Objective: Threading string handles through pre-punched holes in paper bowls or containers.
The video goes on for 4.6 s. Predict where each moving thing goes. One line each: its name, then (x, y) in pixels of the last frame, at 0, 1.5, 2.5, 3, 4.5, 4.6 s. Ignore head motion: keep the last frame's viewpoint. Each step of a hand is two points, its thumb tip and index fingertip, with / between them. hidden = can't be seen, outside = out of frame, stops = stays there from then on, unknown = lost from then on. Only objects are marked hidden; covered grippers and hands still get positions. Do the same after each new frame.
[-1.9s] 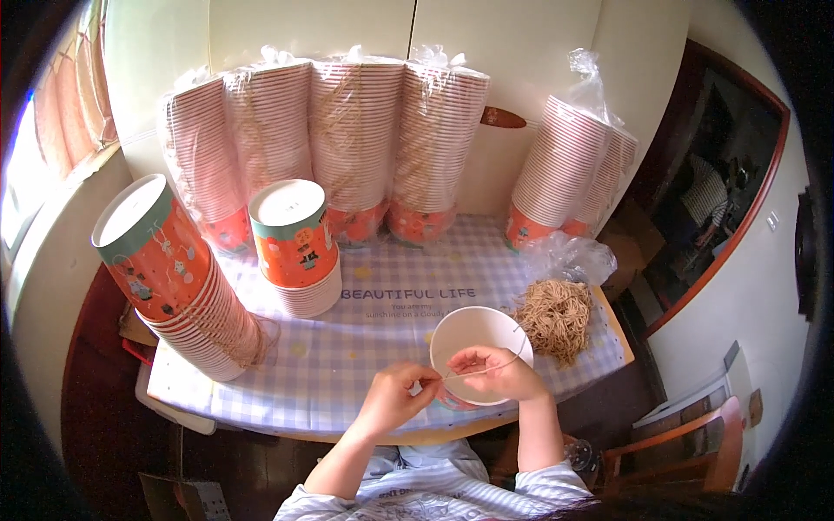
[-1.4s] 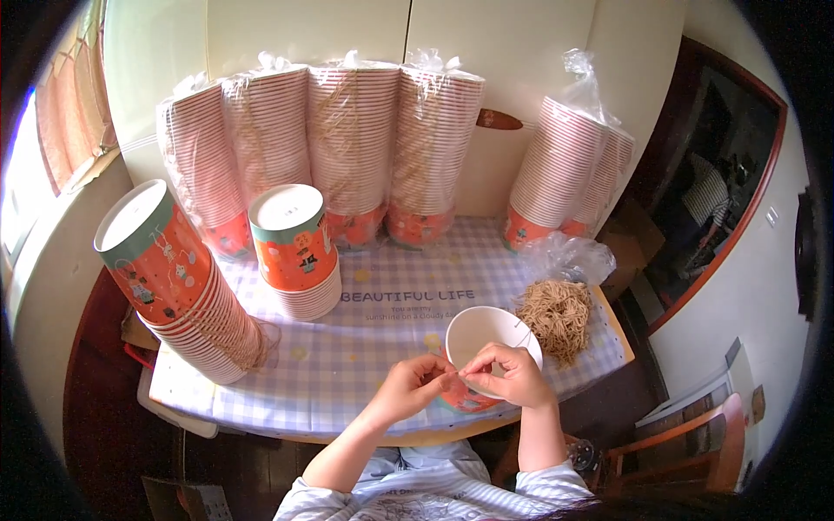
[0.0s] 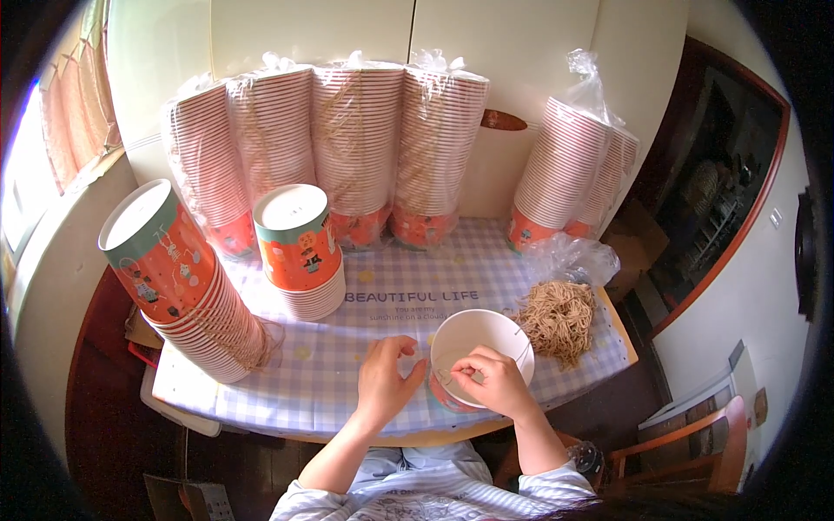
left hand: (419, 355)/(415, 343) (446, 375)/(444, 369) (439, 374)/(442, 363) (447, 371)/(448, 365) stops

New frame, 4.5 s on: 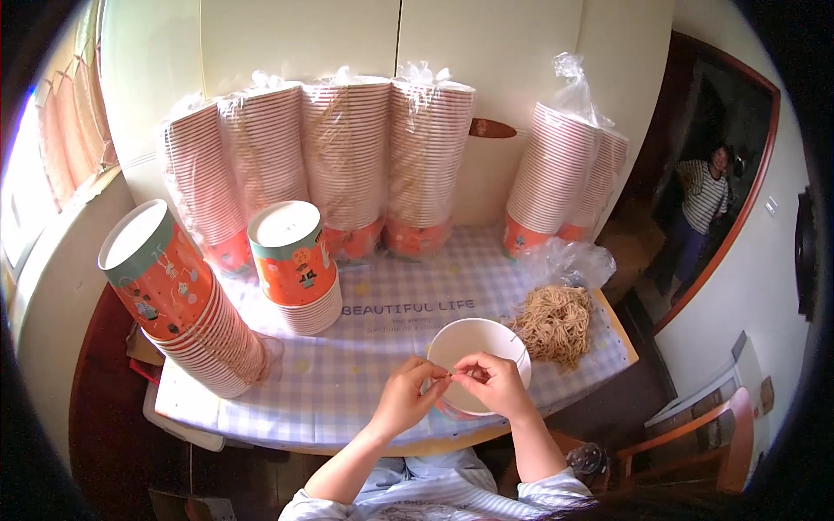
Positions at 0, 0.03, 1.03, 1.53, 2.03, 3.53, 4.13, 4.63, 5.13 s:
left hand: (448, 382)/(445, 374) (447, 382)/(445, 374) (447, 388)/(443, 383) (421, 374)/(422, 375) (445, 389)/(444, 380) (440, 376)/(436, 374) (437, 379)/(432, 378) (435, 384)/(431, 381) (438, 393)/(437, 390)

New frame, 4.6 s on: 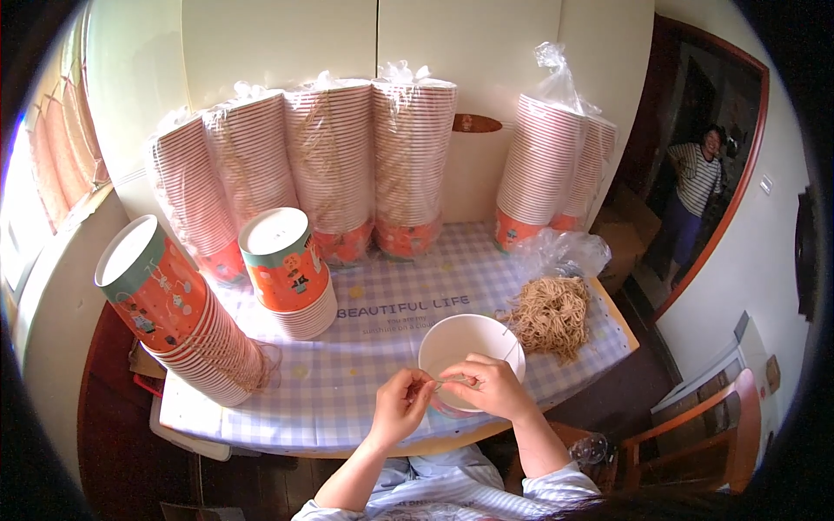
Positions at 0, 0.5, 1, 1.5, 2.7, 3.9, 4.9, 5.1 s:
orange paper bucket: (470, 358) (472, 357) (473, 361) (473, 360) (472, 351) (470, 349) (468, 345) (456, 348)
tan string handle: (506, 356) (509, 355) (497, 357) (503, 353) (493, 391) (497, 386) (472, 415) (477, 409)
left hand: (431, 384)/(427, 381) (434, 393)/(433, 390) (442, 395)/(442, 386) (445, 396)/(444, 389) (433, 419)/(434, 413) (441, 383)/(441, 385) (425, 372)/(429, 356) (417, 376)/(422, 363)
right hand: (450, 386)/(447, 374) (457, 381)/(459, 377) (457, 390)/(459, 376) (461, 385)/(469, 371) (455, 423)/(456, 420) (469, 428)/(472, 427) (480, 429)/(483, 420) (485, 429)/(485, 412)

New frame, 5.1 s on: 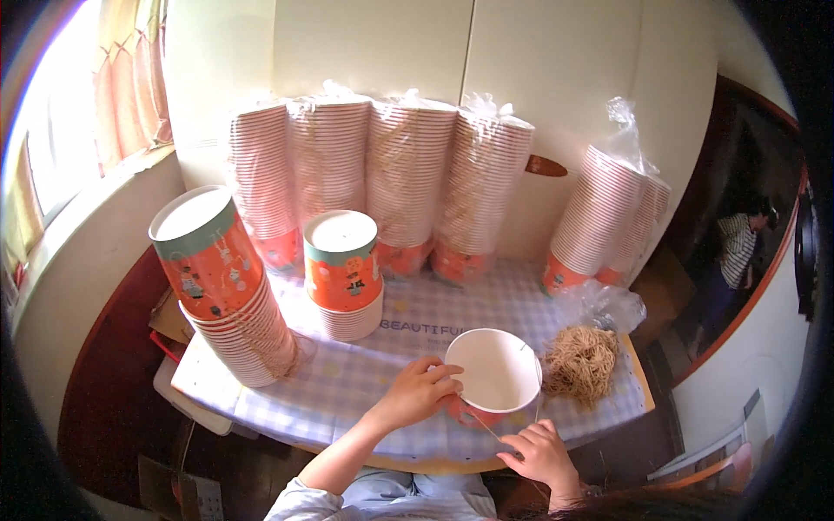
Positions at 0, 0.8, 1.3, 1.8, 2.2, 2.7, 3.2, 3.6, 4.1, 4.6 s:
orange paper bucket: (491, 375) (362, 371) (184, 229) (186, 210) (198, 240) (204, 246) (210, 244) (209, 243) (208, 246) (210, 252)
tan string handle: (496, 436) (450, 347) (294, 228) (238, 234) (255, 273) hidden hidden hidden hidden hidden
left hand: (449, 395)/(457, 384) (335, 427)/(294, 330) (229, 320)/(131, 250) (177, 254)/(144, 194) unknown
right hand: (499, 458)/(504, 441) (449, 370)/(460, 343) (308, 181)/(299, 164) (231, 218)/(221, 202) (260, 262)/(254, 244) (267, 298)/(271, 262) (257, 306)/(279, 257) (257, 307)/(274, 261) (253, 284)/(266, 243) (255, 290)/(263, 250)

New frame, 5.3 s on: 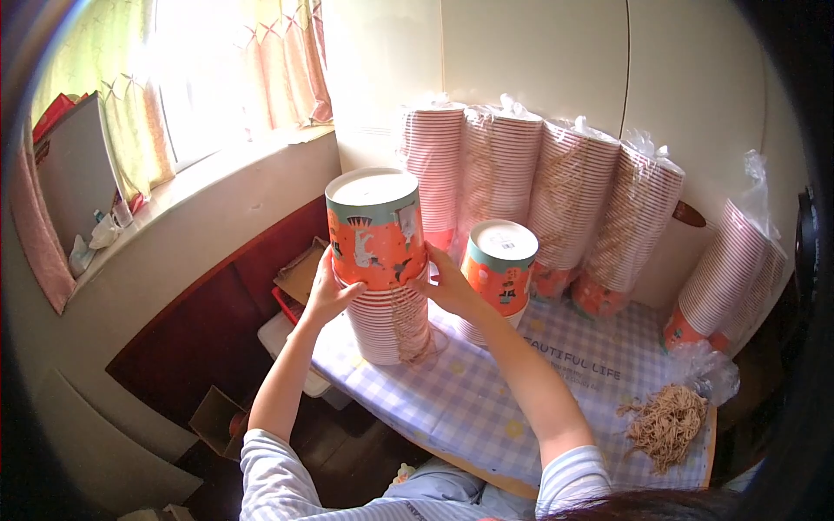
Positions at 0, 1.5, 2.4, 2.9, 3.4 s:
orange paper bucket: (499, 267) (495, 266) (499, 267) (511, 247) (603, 287)
left hand: (366, 286)/(337, 241) (400, 353)/(384, 333) (482, 343)/(481, 319) (485, 338)/(481, 319) (500, 350)/(496, 330)
right hand: (408, 282)/(422, 240) (488, 283)/(495, 256) (505, 266)/(509, 257) (526, 235)/(527, 230) (652, 301)/(648, 294)

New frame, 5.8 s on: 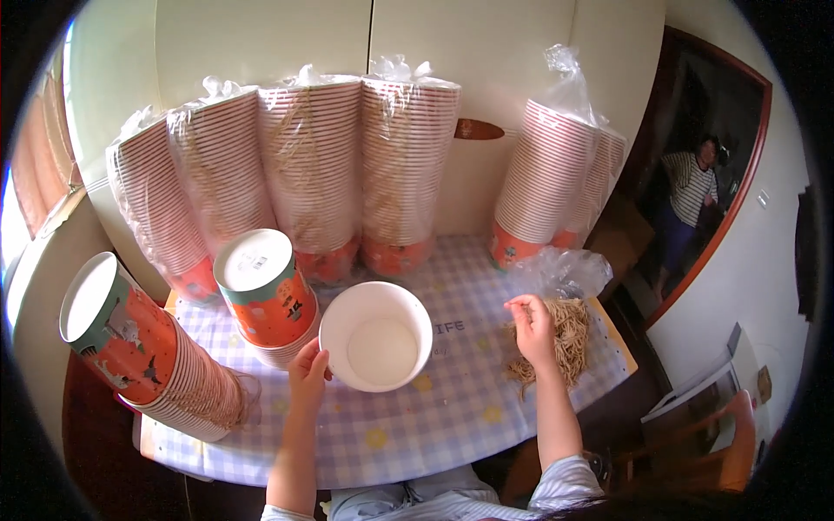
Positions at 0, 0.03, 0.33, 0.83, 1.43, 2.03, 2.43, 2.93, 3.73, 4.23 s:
orange paper bucket: (375, 336) (376, 337) (372, 345) (373, 354) (369, 346) (387, 344) (387, 346) (388, 349) (377, 356) (386, 358)
tan string handle: (516, 313) (515, 305) (514, 297) (431, 327) (430, 336) (432, 341) (430, 343) (435, 347) (436, 356) (434, 364)
left hand: (323, 350)/(328, 336) (323, 350)/(328, 336) (317, 354)/(322, 340) (317, 346)/(322, 346) (420, 370)/(404, 373) (409, 373)/(399, 373) (410, 375)/(399, 375) (423, 382)/(409, 384) (418, 373)/(417, 362) (414, 370)/(413, 369)
right hand: (512, 309)/(511, 309) (516, 302)/(514, 301) (509, 290)/(508, 287) (436, 325)/(433, 325) (439, 337)/(439, 337) (435, 344)/(438, 341) (436, 347)/(437, 343) (436, 351)/(436, 346) (437, 361)/(437, 355) (452, 356)/(449, 348)

